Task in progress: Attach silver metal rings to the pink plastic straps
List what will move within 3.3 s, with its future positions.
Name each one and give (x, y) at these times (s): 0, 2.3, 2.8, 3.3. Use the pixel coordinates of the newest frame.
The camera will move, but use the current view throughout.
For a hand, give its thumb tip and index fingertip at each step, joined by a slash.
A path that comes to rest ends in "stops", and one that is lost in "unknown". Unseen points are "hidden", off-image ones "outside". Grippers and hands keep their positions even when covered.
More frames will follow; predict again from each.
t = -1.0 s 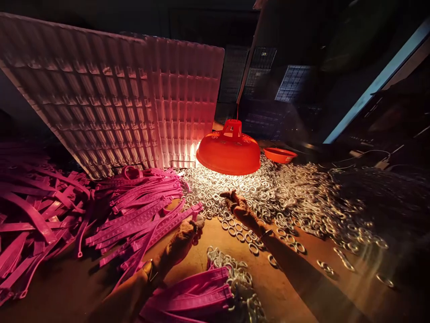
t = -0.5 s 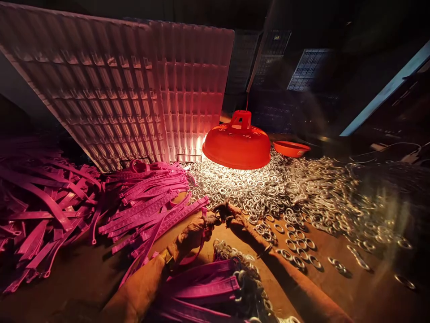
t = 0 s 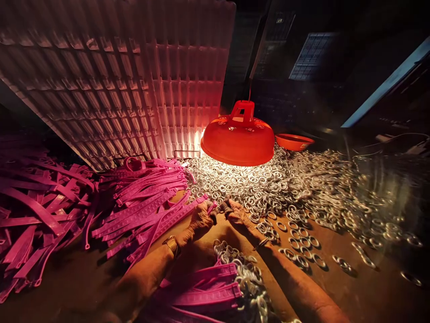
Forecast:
pink plastic strap: (210, 209) (213, 223) (217, 246) (222, 282)
left hand: (217, 215)/(211, 215) (216, 221)/(210, 228) (218, 232)/(217, 236) (233, 288)/(219, 307)

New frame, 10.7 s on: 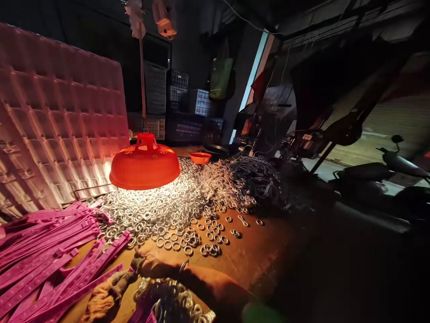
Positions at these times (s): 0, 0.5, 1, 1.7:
left hand: (184, 227)/(189, 235) (124, 289)/(113, 312) outside outside

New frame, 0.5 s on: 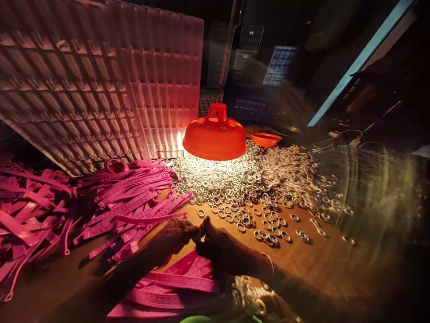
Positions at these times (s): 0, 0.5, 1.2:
left hand: (200, 229)/(190, 239) (211, 281)/(203, 306) (209, 288)/(193, 319)
right hand: (195, 247)/(196, 235) (208, 299)/(206, 280) (211, 312)/(207, 303)

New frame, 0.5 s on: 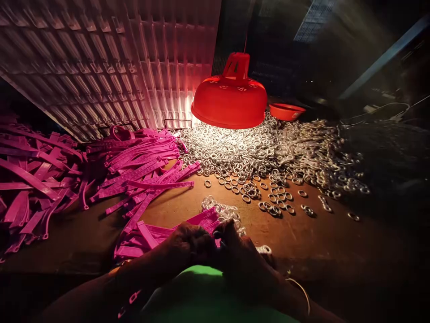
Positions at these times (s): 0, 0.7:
left hand: (219, 238)/(210, 256) (218, 242)/(201, 264)
right hand: (214, 251)/(211, 237) (216, 261)/(213, 254)

